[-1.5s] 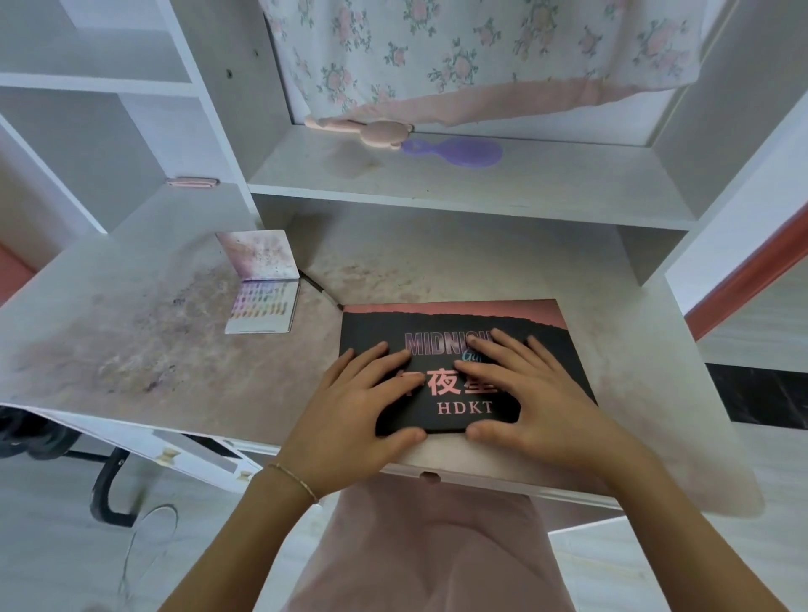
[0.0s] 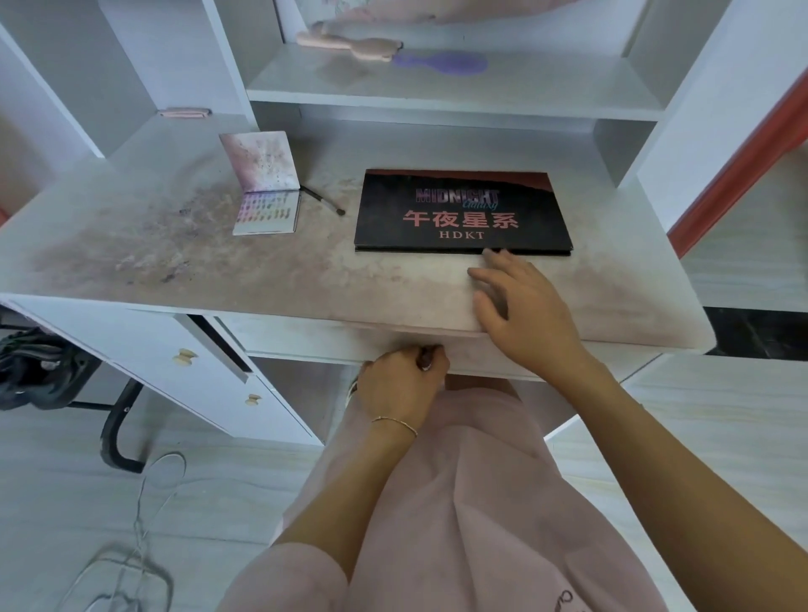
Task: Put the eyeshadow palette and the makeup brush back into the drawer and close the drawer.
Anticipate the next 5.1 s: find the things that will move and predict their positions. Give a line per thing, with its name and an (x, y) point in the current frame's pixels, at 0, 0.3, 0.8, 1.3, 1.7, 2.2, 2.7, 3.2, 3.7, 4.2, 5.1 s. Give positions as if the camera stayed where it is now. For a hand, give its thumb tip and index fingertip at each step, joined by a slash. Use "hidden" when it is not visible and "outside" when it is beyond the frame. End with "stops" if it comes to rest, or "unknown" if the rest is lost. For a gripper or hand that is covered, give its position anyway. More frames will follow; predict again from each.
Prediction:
large black eyeshadow palette: (461, 211) (461, 211) (461, 211) (461, 211) (461, 211) (461, 212) (456, 277) (446, 315) (395, 426) (376, 395) (405, 381)
white desk drawer: (429, 350) (426, 368) (422, 394) (426, 422) (429, 416) (429, 416) (429, 416) (429, 416) (429, 416) (429, 416) (427, 427)
left hand: (435, 343)/(425, 374) (429, 391)/(413, 417) (402, 421)/(387, 414) (392, 463)/(391, 455) (380, 314)/(386, 304) (414, 253)/(394, 216) (340, 301)/(331, 300) (324, 338)/(329, 354) (292, 352)/(300, 359) (298, 344)/(292, 367) (362, 485)/(358, 463)
right hand: (477, 289)/(470, 263) (479, 373)/(472, 351) (470, 412)/(472, 401) (472, 510)/(462, 487) (497, 320)/(477, 297) (478, 203)/(485, 178) (471, 289)/(480, 252) (455, 266)/(458, 243) (390, 370)/(382, 343) (361, 450)/(346, 381) (400, 508)/(393, 468)

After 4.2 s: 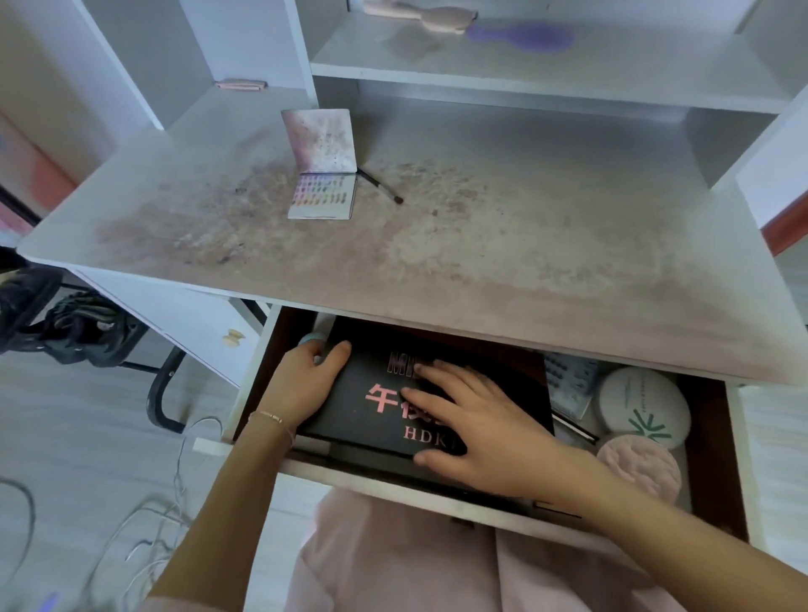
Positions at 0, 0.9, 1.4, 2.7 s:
large black eyeshadow palette: (427, 397) (464, 390) (464, 390) hidden
white desk drawer: (486, 435) (484, 441) (481, 435) (484, 364)
left hand: (347, 336)/(338, 358) (415, 498)/(407, 469) (408, 482)/(396, 462) (409, 408)/(412, 355)
right hand: (409, 454)/(396, 380) (452, 524)/(442, 476) (470, 492)/(488, 487) (543, 428)/(531, 383)

